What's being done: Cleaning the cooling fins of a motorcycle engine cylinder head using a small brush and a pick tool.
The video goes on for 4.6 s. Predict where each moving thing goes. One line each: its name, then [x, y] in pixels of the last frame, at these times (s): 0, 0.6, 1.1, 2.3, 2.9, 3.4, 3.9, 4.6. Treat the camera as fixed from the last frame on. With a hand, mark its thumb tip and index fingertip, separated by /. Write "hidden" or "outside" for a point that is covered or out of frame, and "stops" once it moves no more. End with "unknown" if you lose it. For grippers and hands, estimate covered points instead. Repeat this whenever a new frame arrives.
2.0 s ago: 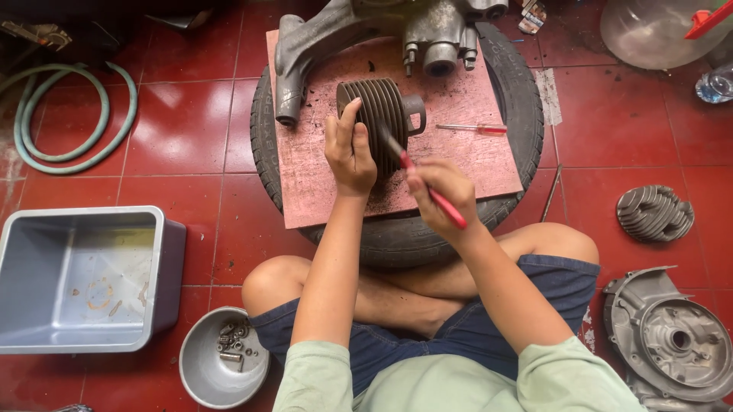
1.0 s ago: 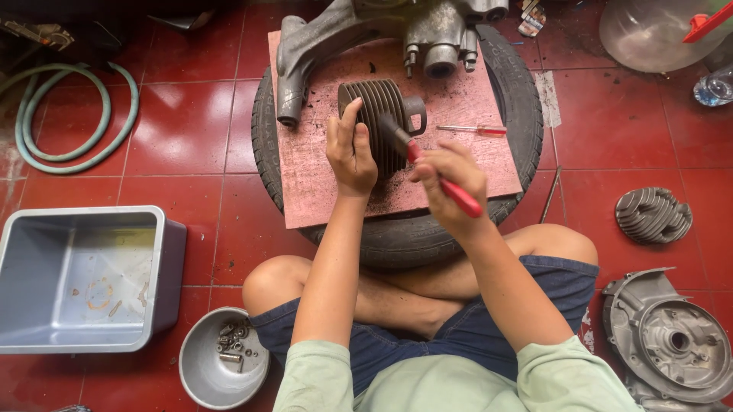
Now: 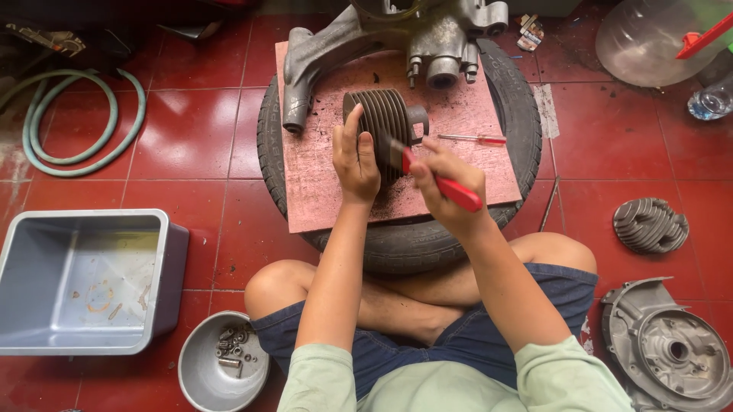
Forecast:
red-handled brush: [431, 176] [420, 166] [430, 130] [410, 108] [411, 106] [397, 133] [419, 110] [430, 121]
left hand: [363, 135]/[360, 106] [363, 132]/[355, 103] [356, 131]/[358, 106] [342, 145]/[351, 122] [343, 144]/[352, 126] stops
right hand: [416, 165]/[414, 178] [396, 149]/[406, 170] [409, 103]/[409, 134] [379, 96]/[396, 122] [383, 92]/[399, 111] [368, 135]/[392, 151] [389, 88]/[406, 118] [413, 102]/[414, 129]

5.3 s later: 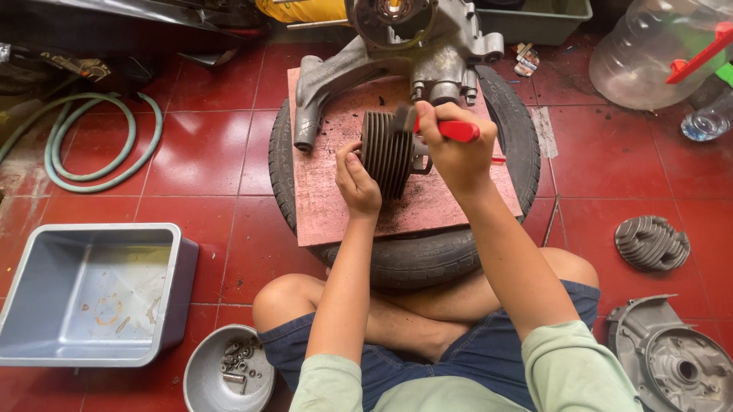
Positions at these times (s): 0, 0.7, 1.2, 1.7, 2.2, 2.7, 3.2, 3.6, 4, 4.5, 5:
red-handled brush: [436, 126] [439, 146] [433, 152] [417, 140] [414, 94] [408, 121] [442, 111] [446, 147] [442, 175] [419, 231] [441, 229]
left hand: [352, 156]/[365, 143] [351, 156]/[365, 144] [352, 155]/[365, 143] [352, 155]/[365, 143] [350, 157]/[363, 143] [351, 155]/[364, 143] [351, 155]/[363, 143] [350, 156]/[355, 142] [351, 156]/[357, 142] [355, 155]/[363, 144] [374, 146]/[370, 146]
right hand: [421, 103]/[424, 133] [417, 126]/[425, 156] [403, 138]/[420, 160] [390, 124]/[409, 145] [394, 81]/[401, 102] [385, 116]/[403, 135] [420, 95]/[426, 114] [419, 138]/[429, 152] [424, 167]/[430, 173] [402, 222]/[406, 227] [429, 227]/[430, 224]

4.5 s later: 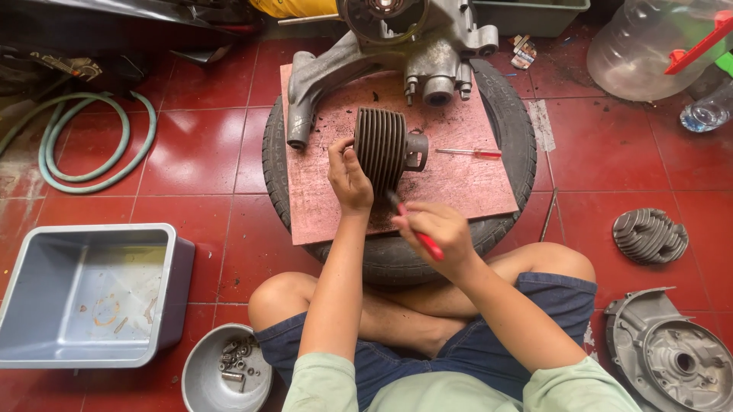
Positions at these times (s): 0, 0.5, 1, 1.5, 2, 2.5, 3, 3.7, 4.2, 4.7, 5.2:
dark finned engine cylinder: [381, 149] [383, 145] [399, 137] [398, 128] [390, 126] stops
red-handled brush: [415, 228] [438, 225] [467, 209] [465, 165] [436, 187] [436, 188] [436, 197] [449, 185] [444, 199] [443, 192] [449, 193]
left hand: [349, 151]/[358, 140] [369, 142]/[365, 142] [382, 105]/[385, 119] [378, 104]/[381, 126] [372, 106]/[374, 128] [361, 118]/[372, 133] stops
right hand: [397, 219]/[402, 223] [425, 224]/[427, 220] [456, 215]/[460, 208] [456, 163]/[453, 159] [423, 188]/[424, 182] [425, 196]/[422, 183] [429, 189]/[423, 192] [441, 185]/[436, 186] [436, 193]/[435, 199] [434, 192]/[430, 190] [440, 197]/[436, 194]

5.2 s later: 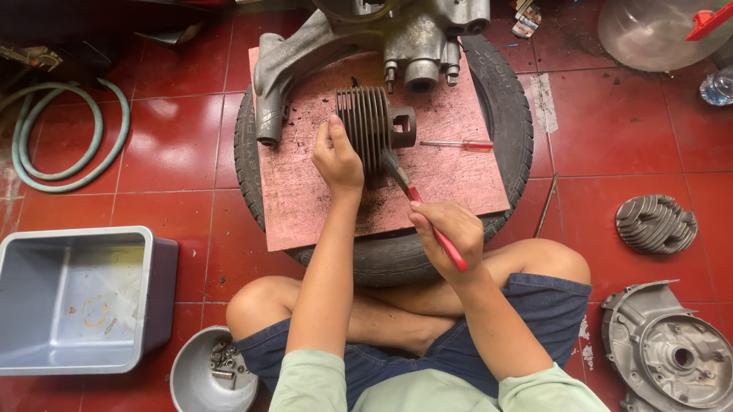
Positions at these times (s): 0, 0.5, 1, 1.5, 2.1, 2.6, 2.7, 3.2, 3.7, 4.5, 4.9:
red-handled brush: [423, 211] [416, 211] [421, 211] [415, 218] [418, 210] [416, 215] [419, 210] [417, 214] [413, 179] [412, 174] [403, 159]
right hand: [413, 215]/[409, 211] [405, 211]/[405, 211] [410, 217]/[407, 213] [402, 213]/[402, 212] [407, 213]/[405, 209] [404, 212]/[406, 211] [406, 214]/[405, 208] [404, 212]/[406, 214] [403, 184]/[402, 178] [389, 154]/[401, 184] [387, 147]/[385, 162]

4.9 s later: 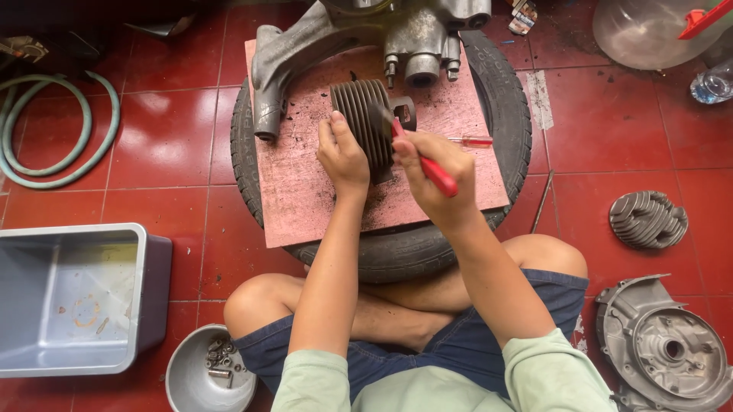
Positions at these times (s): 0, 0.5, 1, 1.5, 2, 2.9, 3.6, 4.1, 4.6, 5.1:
dark finned engine cylinder: [364, 124] [366, 124] [370, 130] [380, 128] [379, 125] [378, 135] [373, 144] stops
red-handled brush: [413, 152] [417, 163] [450, 183] [437, 189] [440, 190] [438, 202] [398, 227] [410, 228] [401, 217] [417, 223]
left hand: [343, 112]/[356, 130] [340, 116]/[351, 131] [344, 107]/[356, 131] [348, 115]/[347, 113] [374, 156]/[341, 97] [372, 110]/[341, 92] [338, 137]/[332, 104] stops
right hand: [399, 140]/[395, 154] [404, 158]/[396, 164] [456, 181]/[444, 181] [434, 197]/[415, 177] [437, 188]/[426, 178] [432, 207]/[439, 204] [396, 237]/[394, 230] [401, 227]/[401, 220] [399, 223]/[395, 216] [411, 222]/[409, 219]

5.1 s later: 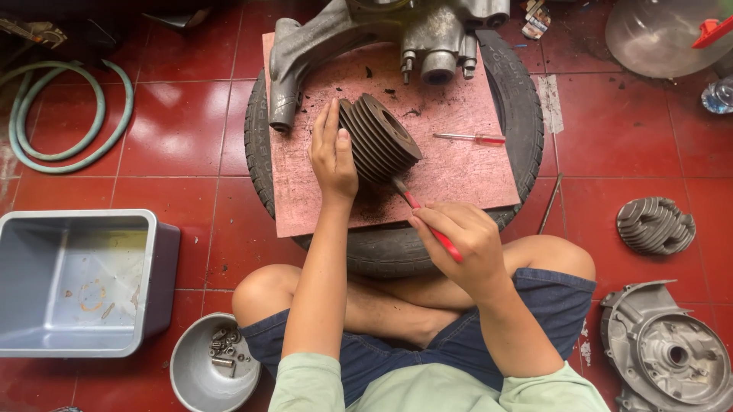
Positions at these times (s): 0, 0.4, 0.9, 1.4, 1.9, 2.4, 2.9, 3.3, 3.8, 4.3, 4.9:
red-handled brush: [424, 217] [416, 212] [418, 214] [418, 210] [418, 209] [433, 211] [432, 209] [426, 205] [434, 209] [360, 132] [329, 77]
right hand: [418, 217]/[416, 213] [409, 218]/[406, 210] [408, 216]/[406, 211] [413, 214]/[408, 207] [410, 215]/[407, 207] [425, 213]/[423, 205] [423, 215]/[421, 207] [419, 209]/[416, 203] [423, 208]/[421, 205] [347, 126]/[356, 126] [305, 75]/[333, 81]

